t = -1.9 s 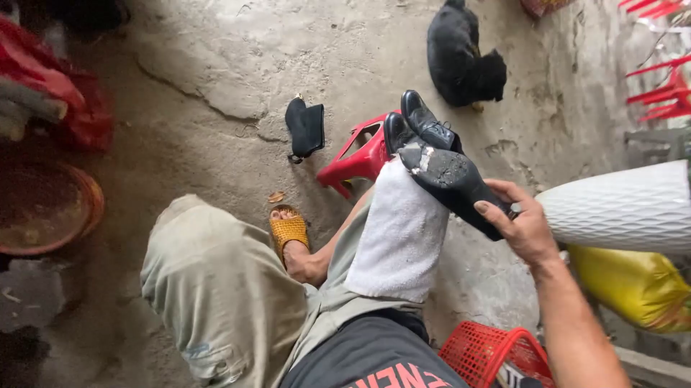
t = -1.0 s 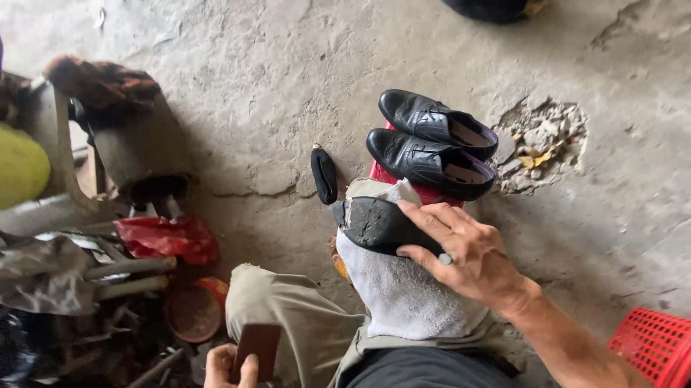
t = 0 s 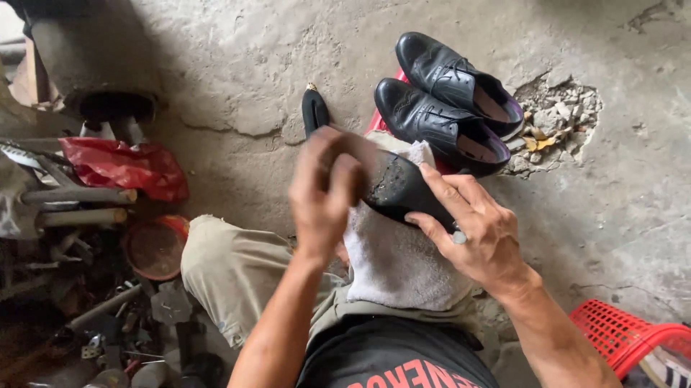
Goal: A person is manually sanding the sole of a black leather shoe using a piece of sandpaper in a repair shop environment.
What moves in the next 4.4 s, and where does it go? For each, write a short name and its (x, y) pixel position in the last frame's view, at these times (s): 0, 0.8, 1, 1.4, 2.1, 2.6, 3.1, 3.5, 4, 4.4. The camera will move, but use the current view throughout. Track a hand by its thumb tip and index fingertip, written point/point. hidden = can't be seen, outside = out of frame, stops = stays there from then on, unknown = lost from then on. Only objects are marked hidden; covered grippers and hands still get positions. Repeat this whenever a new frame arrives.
black high-heeled ankle boot with worn sole: (408, 192) (401, 191) (404, 194) (405, 185) (397, 189) (415, 204) (390, 203) (386, 199) (398, 195) (392, 193)
brown square of sandpaper: (354, 162) (341, 176) (306, 169) (358, 175) (330, 176) (268, 197) (353, 207) (326, 174) (360, 182) (327, 171)
left hand: (348, 165)/(333, 137) (334, 173)/(318, 143) (299, 160)/(290, 140) (331, 160)/(324, 141) (334, 178)/(321, 153) (263, 201)/(261, 195) (349, 187)/(337, 174) (332, 170)/(321, 161) (355, 171)/(345, 164) (340, 168)/(326, 158)
right hand: (413, 216)/(426, 168) (411, 220)/(421, 170) (416, 218)/(427, 167) (412, 212)/(423, 159) (410, 221)/(418, 174) (434, 231)/(441, 185) (397, 223)/(397, 174) (401, 222)/(403, 174) (401, 219)/(404, 170) (405, 217)/(407, 169)

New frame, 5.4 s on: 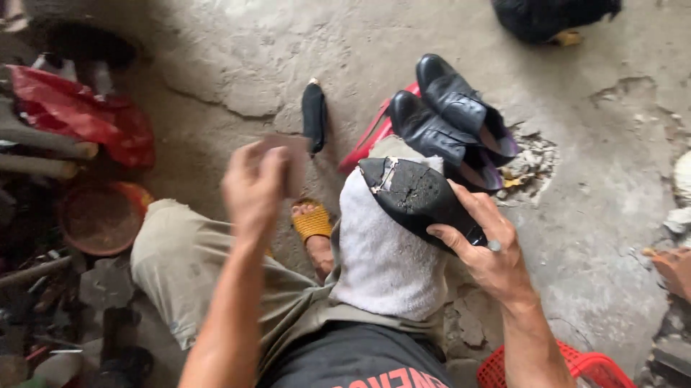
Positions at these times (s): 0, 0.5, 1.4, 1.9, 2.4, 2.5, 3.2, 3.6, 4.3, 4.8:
black high-heeled ankle boot with worn sole: (423, 202) (429, 263) (308, 261) (348, 283) (366, 283) (364, 285) (361, 282) (370, 288) (379, 305) (390, 330)
brown square of sandpaper: (283, 165) (177, 286) (165, 296) stops
left hand: (284, 150)/(278, 144) (177, 277)/(155, 262) (338, 296)/(325, 248) (347, 345)/(343, 242) (346, 344)/(357, 240) (334, 344)/(351, 245) (362, 330)/(336, 249) (370, 330)/(345, 256) (385, 350)/(351, 275) (398, 377)/(359, 299)
right hand: (430, 228)/(449, 179) (458, 293)/(460, 238) (328, 354)/(347, 270) (395, 334)/(387, 211) (382, 326)/(374, 233) (377, 329)/(371, 231) (372, 318)/(366, 236) (385, 322)/(371, 244) (403, 334)/(396, 256) (418, 364)/(413, 296)

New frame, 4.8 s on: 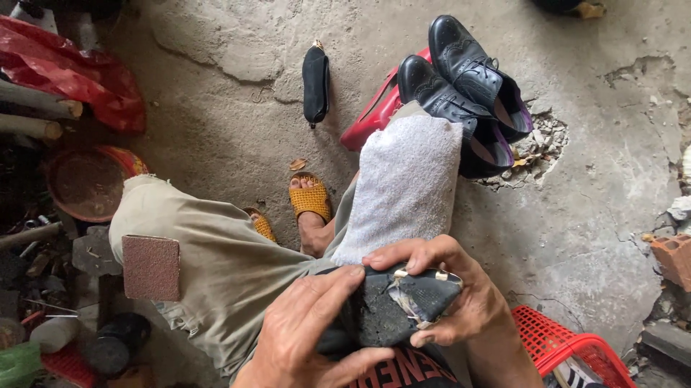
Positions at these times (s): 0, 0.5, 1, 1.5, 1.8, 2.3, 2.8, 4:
black high-heeled ankle boot with worn sole: (389, 307) (374, 279) (368, 236) (379, 229) (392, 230) (381, 268) (381, 266) (348, 251)
left hand: (394, 355)/(357, 275) (374, 330)/(341, 242) (355, 289)/(325, 207) (330, 250)/(325, 216) (335, 280)/(346, 251) (399, 313)/(352, 233) (391, 299)/(358, 238) (344, 250)/(338, 220)
right hand: (417, 343)/(415, 273) (412, 295)/(391, 236) (399, 221)/(384, 188) (417, 178)/(403, 160) (435, 192)/(410, 168) (415, 271)/(389, 221) (410, 270)/(388, 222) (346, 268)/(331, 223)

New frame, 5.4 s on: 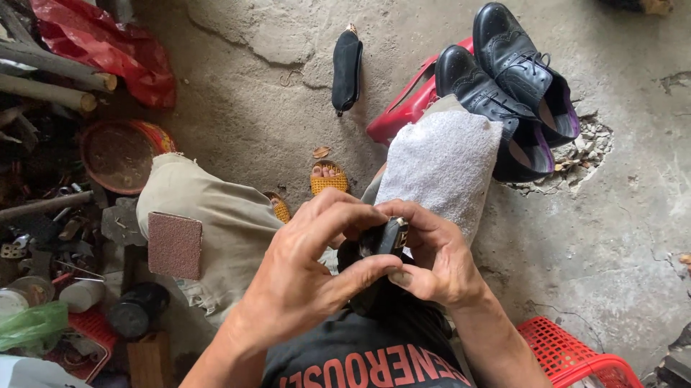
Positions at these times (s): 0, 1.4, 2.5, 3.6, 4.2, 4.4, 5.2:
black high-heeled ankle boot with worn sole: (378, 259) (372, 256) (375, 263) (419, 256) (422, 264) (390, 249) (352, 261)
small black scrap of rubber sole: (388, 237) (380, 243) (378, 232) (327, 192) (322, 159) stops
left hand: (395, 264)/(382, 219) (391, 258)/(363, 228) (387, 265)/(380, 217) (333, 205)/(320, 167) (411, 332)/(412, 234) (391, 320)/(382, 220) (360, 305)/(343, 243)
right hand: (384, 270)/(375, 214) (382, 271)/(370, 218) (399, 261)/(379, 209) (469, 244)/(423, 205) (477, 254)/(432, 193) (456, 237)/(459, 154) (377, 240)/(379, 234)

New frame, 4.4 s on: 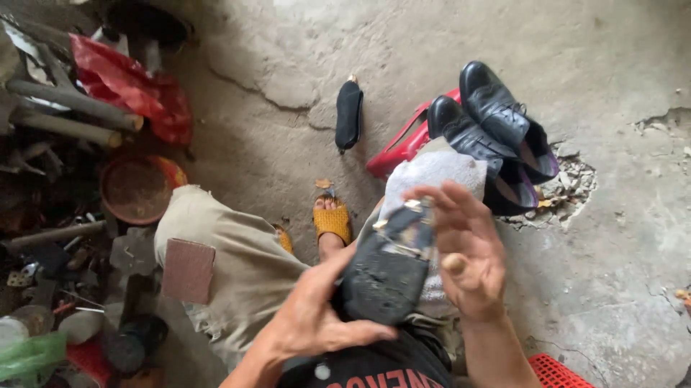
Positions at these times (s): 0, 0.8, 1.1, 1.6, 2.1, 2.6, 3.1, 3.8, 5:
black high-heeled ankle boot with worn sole: (387, 272) (352, 284) (354, 289) (332, 283) (337, 253) (333, 240) (320, 228) (368, 220) (434, 224)
left hand: (388, 337)/(380, 246) (360, 329)/(344, 269) (357, 335)/(343, 272) (328, 336)/(332, 261) (354, 298)/(322, 240) (352, 284)/(326, 241) (331, 254)/(330, 233) (346, 271)/(344, 245) (412, 235)/(395, 190)
right hand: (444, 260)/(445, 189) (375, 264)/(377, 258) (388, 273)/(389, 274) (415, 258)/(411, 225) (351, 277)/(360, 229) (366, 262)/(376, 222) (351, 273)/(350, 226) (386, 268)/(407, 214) (440, 258)/(453, 225)

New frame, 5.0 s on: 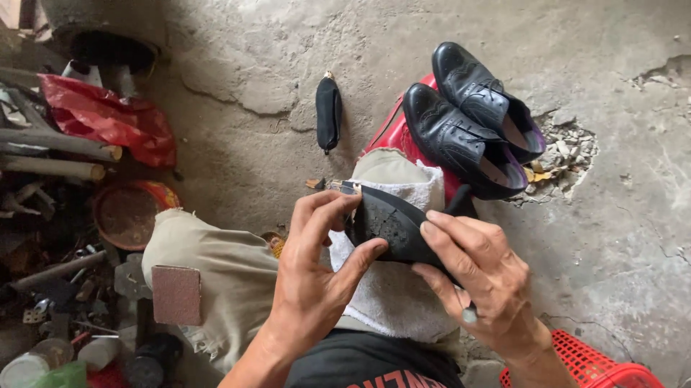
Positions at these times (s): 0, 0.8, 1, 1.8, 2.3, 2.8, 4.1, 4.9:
black high-heeled ankle boot with worn sole: (405, 228) (421, 220) (420, 220) (418, 222) (422, 212) (421, 209) stops
left hand: (382, 244)/(358, 199) (388, 244)/(386, 188) (390, 243)/(382, 200) (389, 240)/(371, 212) (373, 239)/(353, 227) (388, 238)/(377, 209) (394, 233)/(398, 170) (387, 214)/(389, 178)
right hand: (418, 261)/(425, 228) (441, 246)/(441, 208) (441, 247)/(439, 211) (436, 246)/(433, 212) (447, 242)/(455, 195) (443, 240)/(455, 196) (446, 233)/(438, 176) (444, 232)/(437, 176)

